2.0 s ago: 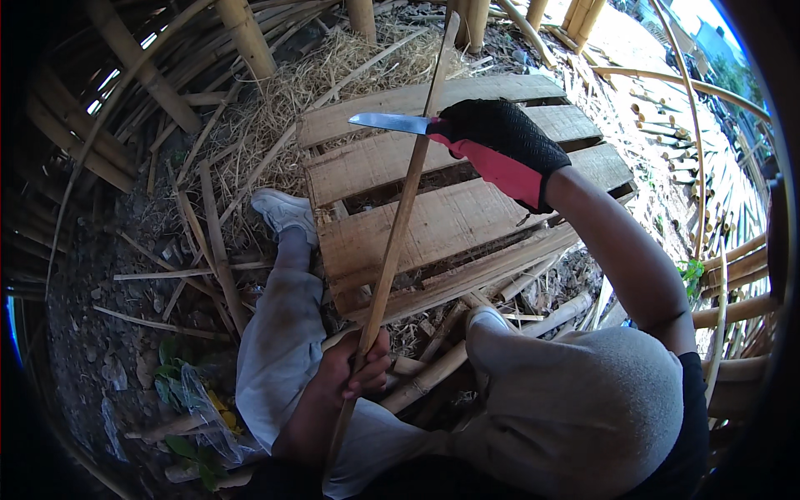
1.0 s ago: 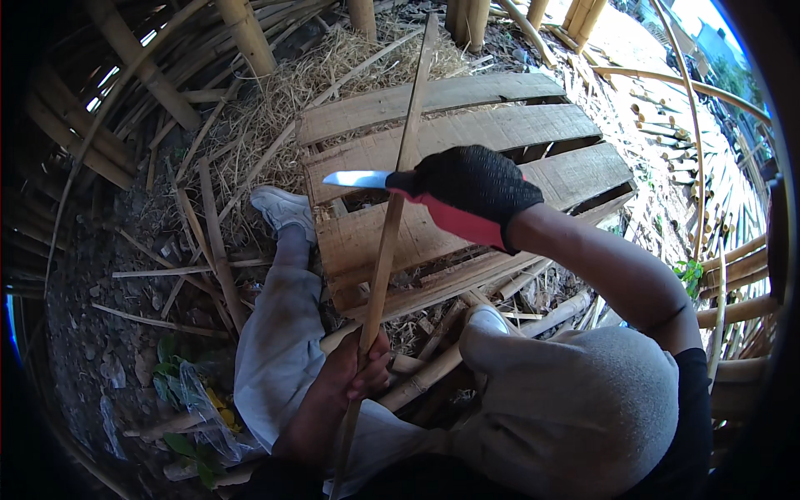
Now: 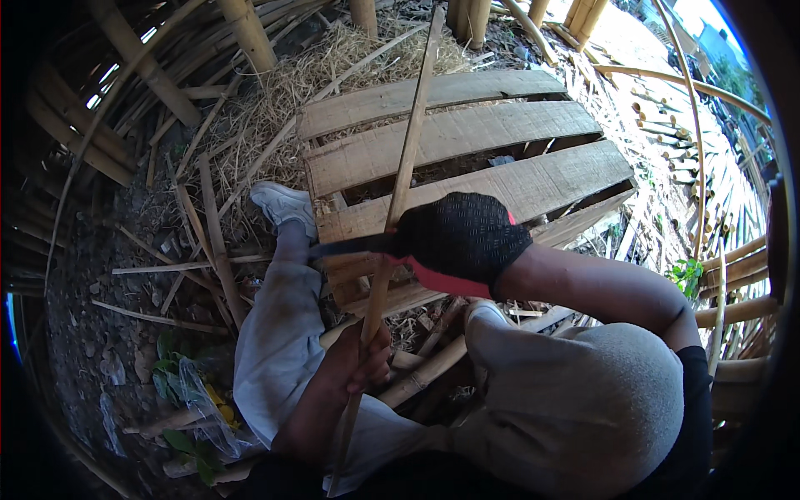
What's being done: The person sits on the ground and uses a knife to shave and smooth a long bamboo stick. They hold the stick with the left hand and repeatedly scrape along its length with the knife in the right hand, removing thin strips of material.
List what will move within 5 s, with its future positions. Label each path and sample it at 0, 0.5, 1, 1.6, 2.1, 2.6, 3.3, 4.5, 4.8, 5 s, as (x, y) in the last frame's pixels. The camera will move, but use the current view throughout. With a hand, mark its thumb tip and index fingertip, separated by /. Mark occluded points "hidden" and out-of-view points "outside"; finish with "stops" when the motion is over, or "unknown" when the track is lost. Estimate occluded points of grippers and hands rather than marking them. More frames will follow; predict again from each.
long flat bamboo strip: (395, 215) (404, 222) (403, 224) (399, 227) (403, 228) (398, 231) (444, 218) (344, 215) (352, 211) (353, 213)
pink-handled knife: (370, 244) (396, 173) (390, 157) (381, 187) (402, 154) (383, 207) (429, 131) (398, 238) (414, 237) (500, 178)
left hand: (370, 316)/(375, 347) (368, 309)/(385, 352) (367, 308)/(385, 351) (366, 310)/(387, 351) (373, 309)/(384, 351) (373, 312)/(382, 351) (389, 329)/(401, 376) (316, 315)/(330, 363) (322, 315)/(335, 360) (323, 316)/(337, 362)
right hand: (406, 239)/(406, 239) (426, 180)/(436, 180) (413, 178)/(421, 184) (410, 205)/(421, 212) (440, 169)/(441, 176) (423, 215)/(408, 210) (448, 148)/(452, 128) (461, 252)/(431, 230) (484, 245)/(445, 222) (522, 211)/(505, 191)

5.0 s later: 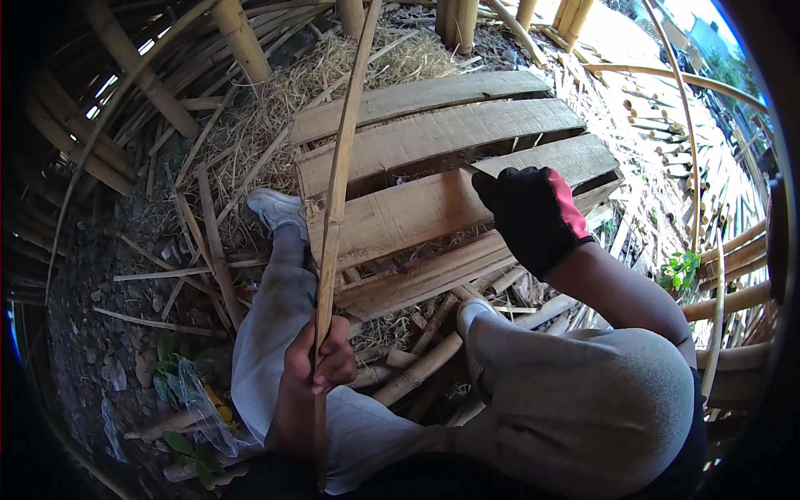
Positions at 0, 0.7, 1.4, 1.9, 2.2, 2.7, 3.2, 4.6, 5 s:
long flat bamboo strip: (335, 210) (319, 207) (329, 204) (392, 202) (392, 203) (388, 213) (387, 207) (384, 216) (401, 211)
pink-handled knife: (475, 171) (352, 240) (407, 127) (399, 95) (392, 109) (364, 187) (380, 118) (365, 186) (396, 117)
left hand: (309, 309)/(323, 353) (300, 304)/(314, 345) (307, 303)/(321, 343) (350, 304)/(365, 350) (349, 305)/(364, 351) (346, 304)/(363, 350) (343, 306)/(360, 351) (346, 304)/(362, 352) (365, 317)/(381, 351)
right hand: (498, 202)/(481, 184) (426, 230)/(383, 210) (461, 149)/(437, 124) (432, 112)/(440, 125) (424, 121)/(431, 130) (396, 182)/(399, 179) (413, 142)/(420, 152) (394, 191)/(407, 194) (416, 126)/(431, 151)

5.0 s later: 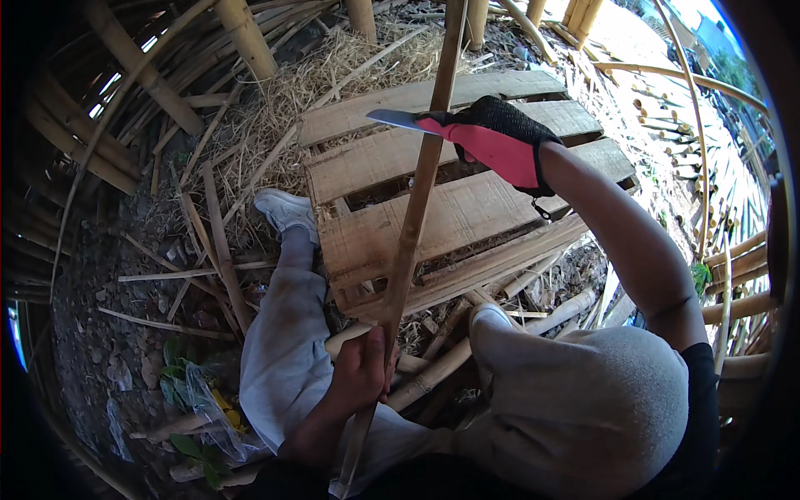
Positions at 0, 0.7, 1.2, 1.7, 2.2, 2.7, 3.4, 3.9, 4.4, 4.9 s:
pink-handled knife: (410, 120) (410, 135) (409, 145) (428, 103) (436, 80) (434, 86) (411, 172) (436, 126) (434, 116) (423, 198)
left hand: (377, 327)/(392, 361) (370, 322)/(388, 363) (366, 322)/(383, 365) (365, 318)/(382, 362) (362, 318)/(379, 362) (359, 319)/(376, 362) (359, 315)/(375, 359) (362, 316)/(376, 360) stops
right hand: (432, 130)/(445, 155) (431, 135)/(465, 176) (457, 159)/(458, 174) (457, 140)/(460, 160) (447, 148)/(451, 172) (451, 148)/(454, 172) (451, 138)/(456, 163) (460, 163)/(465, 172) (463, 150)/(460, 155) (445, 215)/(466, 229)

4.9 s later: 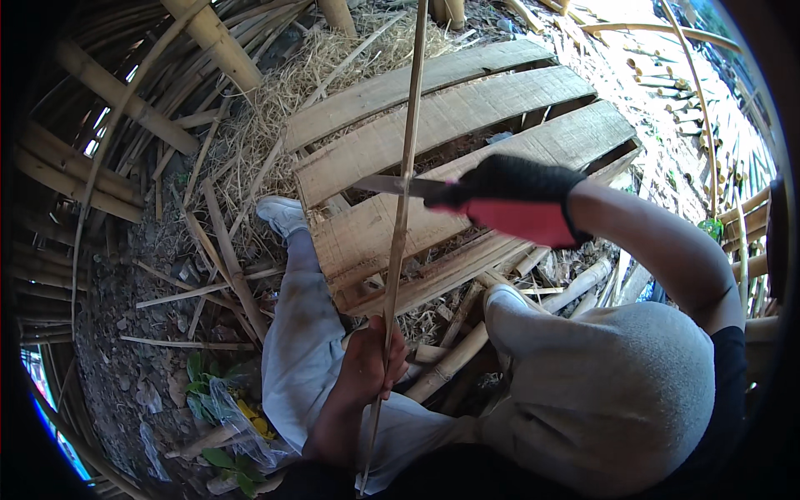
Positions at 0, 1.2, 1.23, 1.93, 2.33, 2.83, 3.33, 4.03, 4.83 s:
pink-handled knife: (410, 187) (389, 203) (389, 154) (409, 100) (413, 94) (386, 214) (383, 233) (416, 159) (389, 208)
left hand: (371, 315)/(392, 358) (370, 314)/(391, 357) (370, 315)/(391, 358) (366, 315)/(387, 358) (366, 318)/(388, 360) (366, 316)/(388, 360) (366, 319)/(388, 361) (388, 342)/(408, 369) (376, 325)/(401, 362)
right hand: (434, 202)/(461, 213) (415, 216)/(445, 231) (419, 204)/(444, 222) (423, 184)/(442, 215) (423, 203)/(438, 227) (419, 198)/(432, 230) (464, 141)/(466, 182) (432, 206)/(432, 221) (426, 199)/(442, 207)

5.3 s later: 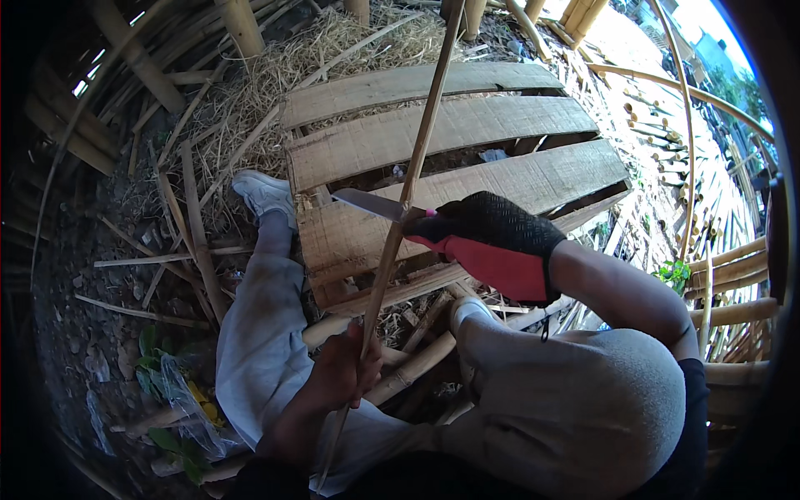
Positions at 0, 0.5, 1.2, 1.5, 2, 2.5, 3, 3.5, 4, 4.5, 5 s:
long flat bamboo strip: (400, 217) (406, 219) (404, 224) (406, 226) (415, 221) (408, 228) (411, 225) (408, 263) (473, 235) (442, 224) (455, 217)
pink-handled knife: (388, 209) (411, 147) (392, 207) (396, 208) (401, 202) (396, 204) (384, 257) (375, 233) (508, 91) (495, 115) (532, 106)
left hand: (350, 316)/(370, 361) (355, 317)/(372, 363) (356, 313)/(372, 361) (356, 312)/(371, 362) (363, 307)/(374, 358) (360, 315)/(373, 359) (355, 311)/(375, 355) (371, 323)/(381, 372) (374, 342)/(381, 379) (338, 319)/(358, 358) (359, 337)/(385, 350)
right hand: (440, 208)/(440, 226) (464, 171)/(466, 193) (426, 236)/(441, 221) (422, 234)/(454, 222) (445, 229)/(439, 210) (441, 219)/(429, 222) (427, 261)/(429, 260) (414, 246)/(415, 226) (514, 121)/(516, 121) (508, 137)/(510, 141) (547, 127)/(542, 148)

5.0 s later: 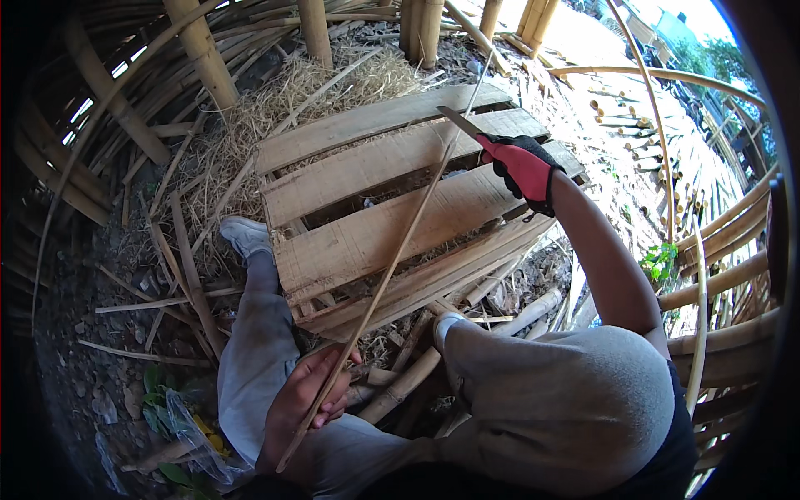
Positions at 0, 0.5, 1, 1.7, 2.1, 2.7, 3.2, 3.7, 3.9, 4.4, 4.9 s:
long flat bamboo strip: (405, 240) (403, 239) (402, 247) (400, 254) (393, 253) (396, 263) (409, 247) (424, 241) (422, 246) stops
pink-handled knife: (470, 127) (437, 147) (425, 172) (393, 225) (389, 212) (364, 216) (390, 191) (446, 135) (458, 132) (422, 181) (416, 186)
left hand: (333, 354)/(358, 364) (322, 349)/(356, 356) (315, 341)/(351, 352) (322, 336)/(358, 347) (320, 337)/(357, 349) (334, 343)/(365, 352) (344, 347)/(373, 360) (350, 352)/(362, 379) (344, 353)/(353, 384) (336, 350)/(348, 383) (344, 344)/(357, 376)
right hand: (486, 144)/(486, 164) (469, 170)/(471, 187) (441, 175)/(466, 204) (419, 219)/(447, 249) (406, 232)/(412, 243) (406, 239)/(397, 233) (418, 202)/(418, 187) (466, 148)/(467, 156) (478, 144)/(486, 155) (449, 183)/(466, 196) (438, 187)/(467, 211)

